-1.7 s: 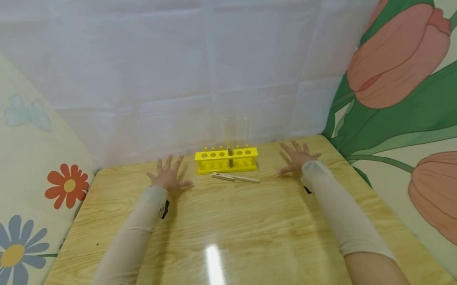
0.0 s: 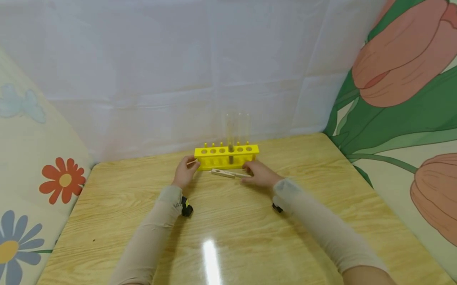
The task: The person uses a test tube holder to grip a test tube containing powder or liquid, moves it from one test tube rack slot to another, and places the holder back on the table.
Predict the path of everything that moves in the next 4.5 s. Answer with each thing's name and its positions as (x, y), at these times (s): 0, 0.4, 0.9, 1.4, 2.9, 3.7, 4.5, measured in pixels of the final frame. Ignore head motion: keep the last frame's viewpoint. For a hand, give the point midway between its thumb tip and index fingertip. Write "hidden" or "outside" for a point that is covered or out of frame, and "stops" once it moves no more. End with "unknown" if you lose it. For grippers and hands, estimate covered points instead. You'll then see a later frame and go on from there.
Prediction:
wooden test tube holder: (234, 174) (235, 174) (233, 175) (233, 175) (239, 168) (238, 159) (238, 144)
right hand: (244, 176) (236, 178) (234, 178) (234, 178) (241, 170) (241, 161) (243, 146)

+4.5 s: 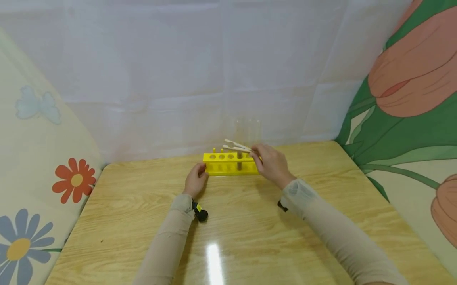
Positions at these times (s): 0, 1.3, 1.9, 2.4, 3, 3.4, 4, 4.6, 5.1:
wooden test tube holder: (248, 150) (255, 136) (256, 136) (256, 139) (256, 145) (257, 148) (256, 153) (256, 156) (255, 158)
right hand: (253, 153) (260, 139) (262, 139) (262, 141) (261, 148) (262, 151) (260, 156) (260, 160) (259, 161)

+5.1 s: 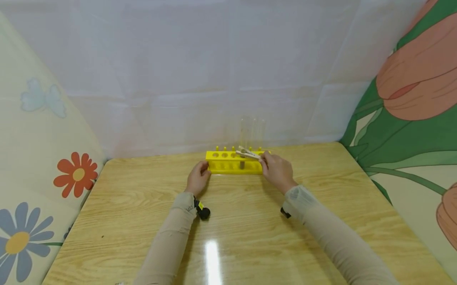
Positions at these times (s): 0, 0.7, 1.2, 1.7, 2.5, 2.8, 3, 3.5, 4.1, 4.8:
wooden test tube holder: (259, 158) (259, 157) (258, 157) (258, 157) (258, 153) (258, 151) (259, 150) (260, 149) (263, 147) (272, 146)
glass test tube with brown powder: (243, 144) (242, 144) (242, 144) (242, 144) (243, 140) (243, 137) (243, 135) (244, 134) (247, 134) (257, 133)
right hand: (263, 161) (262, 160) (262, 160) (262, 160) (262, 156) (262, 154) (262, 152) (263, 151) (268, 150) (278, 149)

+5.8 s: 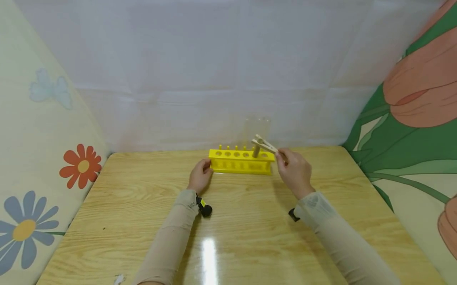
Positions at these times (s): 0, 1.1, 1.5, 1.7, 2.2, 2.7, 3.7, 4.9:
wooden test tube holder: (275, 150) (271, 153) (270, 155) (270, 155) (270, 157) stops
right hand: (280, 153) (275, 156) (275, 157) (275, 157) (274, 159) (274, 161) stops

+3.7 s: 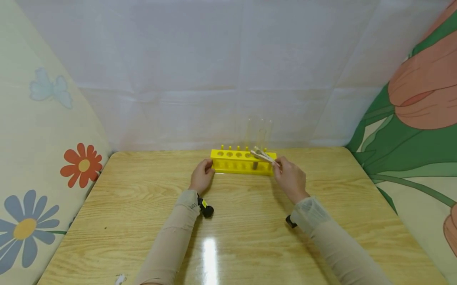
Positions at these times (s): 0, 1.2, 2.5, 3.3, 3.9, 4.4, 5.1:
wooden test tube holder: (273, 161) (273, 161) (272, 157) (275, 152) (275, 150) (275, 148) (276, 146)
right hand: (277, 164) (278, 165) (279, 161) (281, 157) (281, 155) (282, 154) (283, 151)

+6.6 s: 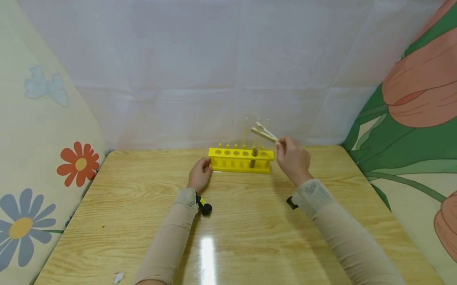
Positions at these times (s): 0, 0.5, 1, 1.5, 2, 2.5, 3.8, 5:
wooden test tube holder: (275, 139) (276, 138) (277, 137) (277, 138) (277, 144) (276, 150) (273, 164) (268, 174)
right hand: (282, 143) (283, 141) (283, 140) (283, 142) (284, 147) (281, 154) (276, 167) (271, 178)

